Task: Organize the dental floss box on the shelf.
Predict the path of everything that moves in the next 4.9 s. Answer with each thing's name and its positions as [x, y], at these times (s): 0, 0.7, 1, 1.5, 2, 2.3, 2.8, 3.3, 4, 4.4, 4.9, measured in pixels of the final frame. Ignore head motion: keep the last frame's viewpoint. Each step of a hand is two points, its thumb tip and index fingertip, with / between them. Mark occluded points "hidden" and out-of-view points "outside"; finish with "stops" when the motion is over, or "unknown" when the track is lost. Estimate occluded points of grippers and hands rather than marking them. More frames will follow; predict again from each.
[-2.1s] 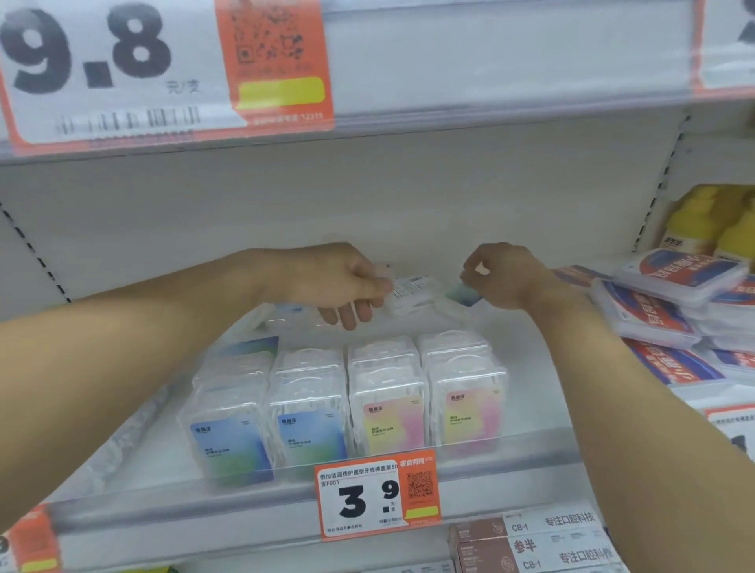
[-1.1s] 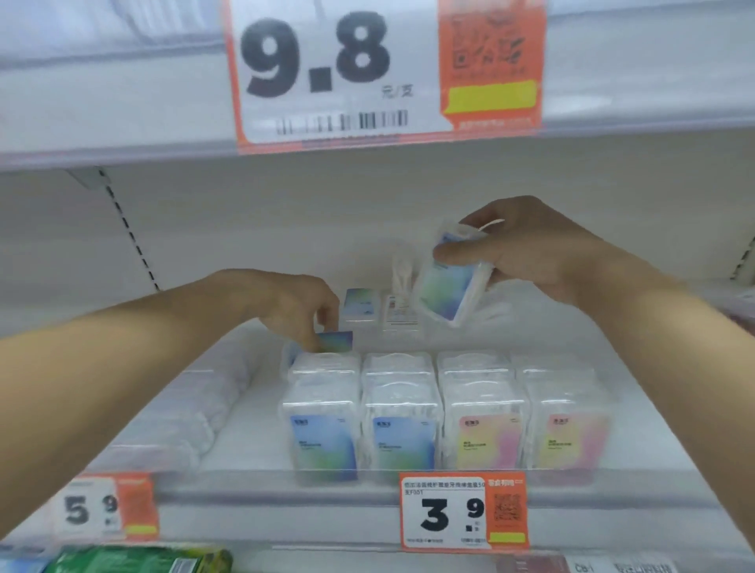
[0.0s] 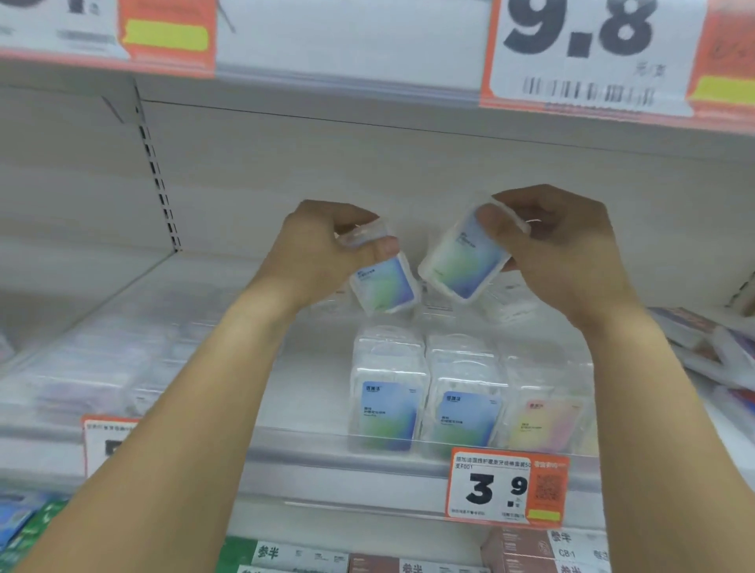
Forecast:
blue-green label floss box: [470, 252] [461, 323] [457, 323] stops
blue-green label floss box: [381, 272] [394, 318] stops
blue-green label floss box: [396, 287] [396, 287] [396, 287] [396, 287] [396, 287] [396, 287] [391, 285] [366, 259] [397, 249] [515, 271] [452, 261]
blue-green label floss box: [438, 305] [438, 305] [438, 305] [438, 305] [438, 305] [438, 305] [438, 305] [440, 299] [481, 253] [591, 276] [532, 268]
left hand: [398, 239]/[381, 225] [392, 290]/[397, 309] [388, 293]/[396, 311] [393, 304]/[394, 326] [397, 294]/[392, 327] [337, 240]/[340, 252] [357, 276]/[344, 252] [381, 255]/[372, 239] [403, 224]/[391, 216] [525, 247]/[512, 231] [467, 234]/[466, 225]
right hand: [486, 210]/[489, 207] [438, 288]/[443, 301] [438, 293]/[451, 314] [440, 312]/[440, 326] [445, 302]/[453, 316] [398, 260]/[397, 261] [380, 303]/[399, 276] [401, 279]/[442, 287] [470, 214]/[479, 257] [579, 258]/[589, 257] [539, 262]/[547, 247]

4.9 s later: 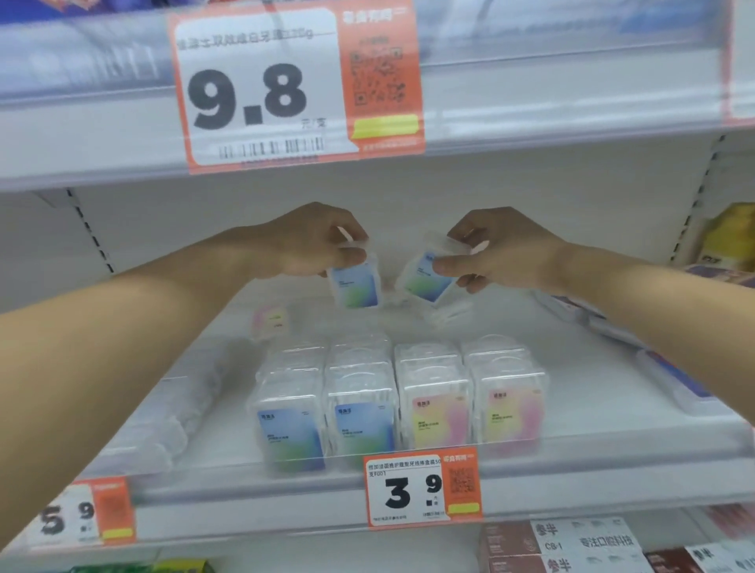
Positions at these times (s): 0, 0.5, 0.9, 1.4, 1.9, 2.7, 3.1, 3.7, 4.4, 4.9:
blue-green label floss box: [354, 279] [283, 337] [298, 336] [300, 328] stops
blue-green label floss box: [429, 272] [356, 314] [360, 328] stops
pink-yellow label floss box: [271, 320] [271, 320] [271, 320] [271, 320] [276, 316] [350, 244] [400, 253] [422, 248] [436, 262] [424, 301]
pink-yellow label floss box: [448, 312] [448, 312] [448, 312] [448, 312] [423, 290] [465, 269] [464, 272] [483, 256] [512, 239] [480, 300]
left hand: [364, 252]/[366, 243] [295, 319]/[304, 327] [315, 322]/[318, 337] [279, 262]/[280, 279] [286, 344]/[292, 300] [351, 192]/[363, 247] [410, 276]/[422, 239] [428, 256]/[421, 211] [451, 248]/[436, 228] [440, 275]/[440, 260]
right hand: [431, 266]/[445, 250] [347, 299]/[362, 300] [345, 316]/[356, 335] [424, 286]/[443, 280] [428, 310]/[426, 282] [465, 290]/[464, 256] [467, 264]/[473, 254] [491, 272]/[488, 228] [516, 238]/[508, 228] [477, 303]/[472, 284]

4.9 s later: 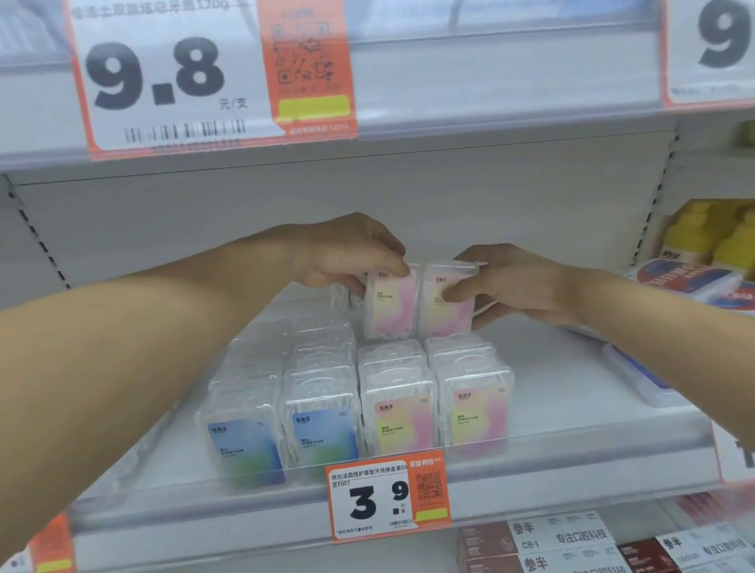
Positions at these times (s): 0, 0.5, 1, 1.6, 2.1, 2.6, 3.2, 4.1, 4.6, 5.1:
pink-yellow label floss box: [392, 301] [386, 329] [389, 337] stops
pink-yellow label floss box: [448, 299] [445, 325] [456, 333] stops
pink-yellow label floss box: [337, 288] [337, 288] [337, 288] [337, 288] [337, 288] [316, 281] [365, 280] [386, 316] stops
pink-yellow label floss box: [371, 292] [371, 292] [371, 292] [371, 292] [376, 295] [412, 277] [439, 259] [444, 312] stops
left hand: [406, 274]/[407, 258] [396, 311]/[396, 320] [412, 324]/[398, 335] [373, 280]/[366, 293] [337, 282]/[327, 243] [330, 274]/[304, 242] [379, 239]/[363, 252] [397, 294]/[383, 317] [394, 313]/[393, 330] [395, 286]/[391, 313]
right hand: [444, 302]/[440, 283] [435, 308]/[435, 328] [445, 330]/[441, 345] [434, 267]/[443, 297] [369, 300]/[393, 288] [421, 284]/[413, 274] [427, 232]/[429, 232] [433, 283]/[436, 310] [434, 302]/[433, 325] [434, 294]/[428, 321]

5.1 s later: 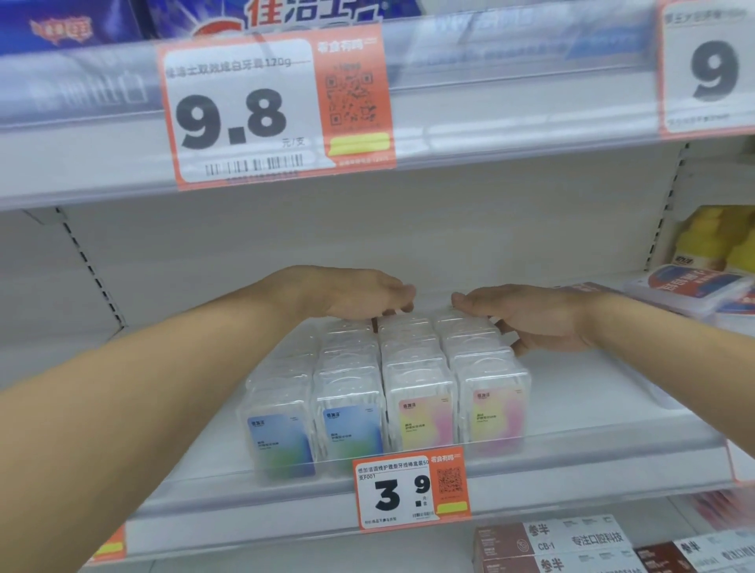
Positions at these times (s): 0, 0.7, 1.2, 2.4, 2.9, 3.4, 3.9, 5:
red-blue label floss box: [668, 373] [668, 373] [668, 373] [668, 373] [668, 373] [592, 372] [617, 373] [662, 387]
red-blue label floss box: hidden hidden hidden hidden hidden [682, 359] [712, 362] outside
red-blue label floss box: hidden hidden hidden hidden hidden [582, 312] [595, 302] [595, 302]
red-blue label floss box: hidden hidden hidden hidden hidden [539, 285] [501, 306] [501, 306]
left hand: [414, 292]/[409, 317] [341, 329]/[338, 331] [292, 358]/[281, 327] [667, 366]/[664, 356] [684, 346]/[673, 275] [612, 350]/[539, 301] [642, 362]/[596, 324] [726, 409]/[661, 364]
right hand: [450, 300]/[444, 325] [452, 326]/[455, 299] [476, 347]/[476, 312] outside [697, 322]/[726, 278] [669, 370]/[699, 288] [730, 335]/outside [748, 365]/[743, 320]

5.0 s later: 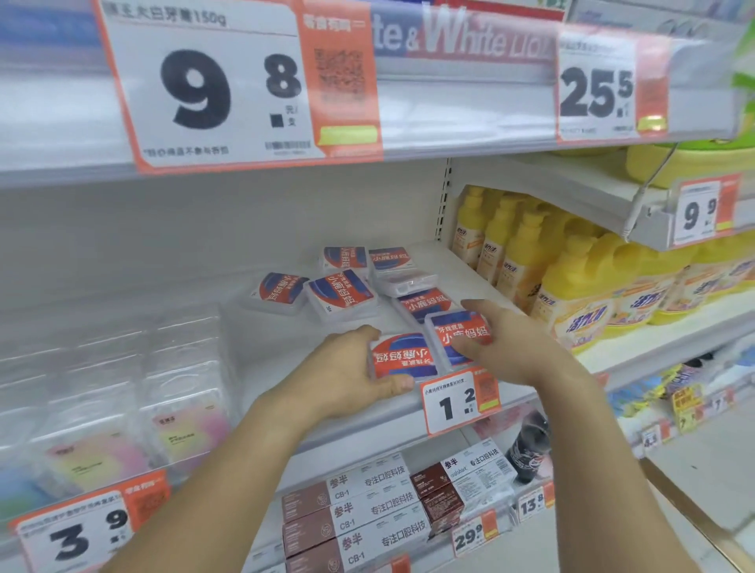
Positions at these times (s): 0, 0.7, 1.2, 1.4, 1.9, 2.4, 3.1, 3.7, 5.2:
red-blue label floss box: [402, 358] [384, 342] [402, 355] [405, 364] stops
red-blue label floss box: [460, 337] [453, 313] [460, 338] [465, 340] stops
red-blue label floss box: [426, 305] [426, 305] [426, 305] [426, 305] [426, 305] [408, 287] [443, 299] [408, 262] [432, 307]
red-blue label floss box: [341, 294] [341, 294] [341, 294] [341, 294] [341, 294] [341, 294] [334, 288] [390, 301] [385, 316]
left hand: [419, 382]/[394, 342] [366, 341]/[377, 295] [406, 356]/[401, 323] [407, 372]/[416, 337] [410, 371]/[420, 339] [416, 367]/[424, 338] [359, 298]/[332, 281] [387, 291]/[389, 264] [390, 324]/[388, 307]
right hand: [453, 336]/[463, 294] [444, 310]/[468, 305] [459, 334]/[466, 314] [460, 336]/[474, 313] [456, 349]/[462, 319] [405, 291]/[416, 282] [437, 313]/[443, 291] [393, 289]/[404, 254] [406, 281]/[400, 265]

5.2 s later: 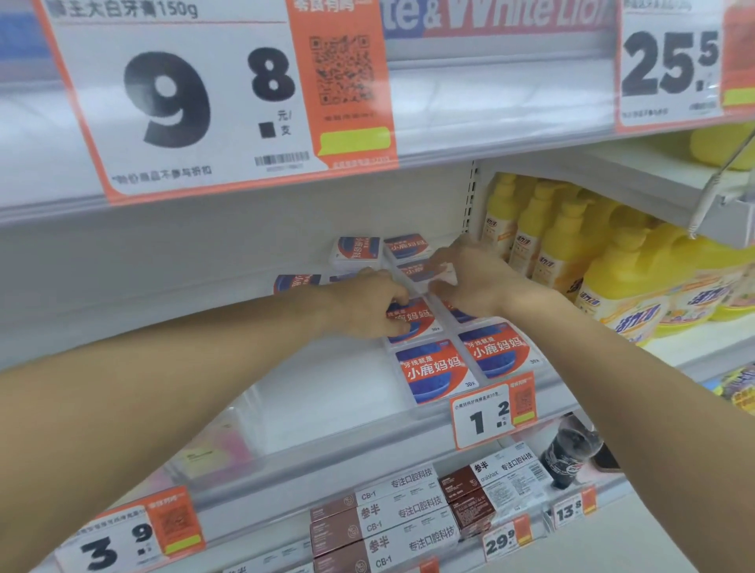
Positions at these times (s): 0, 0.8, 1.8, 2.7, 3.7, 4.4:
red-blue label floss box: [422, 272] [441, 238] [463, 295] stops
red-blue label floss box: hidden [358, 266] [402, 303] [408, 308] stops
red-blue label floss box: [296, 285] [296, 285] [296, 285] [296, 285] [320, 252] [448, 364]
red-blue label floss box: [407, 247] [407, 247] [407, 247] [407, 247] [411, 212] [516, 331]
left hand: [414, 329]/[412, 309] [352, 261]/[334, 278] [415, 331]/[394, 290] [431, 320]/[419, 291] [333, 247]/[320, 254] [434, 350]/[409, 333]
right hand: [431, 282]/[425, 264] [459, 225]/[469, 214] [451, 299]/[475, 277] [451, 298]/[442, 276] [404, 216]/[446, 182] [523, 294]/[530, 298]

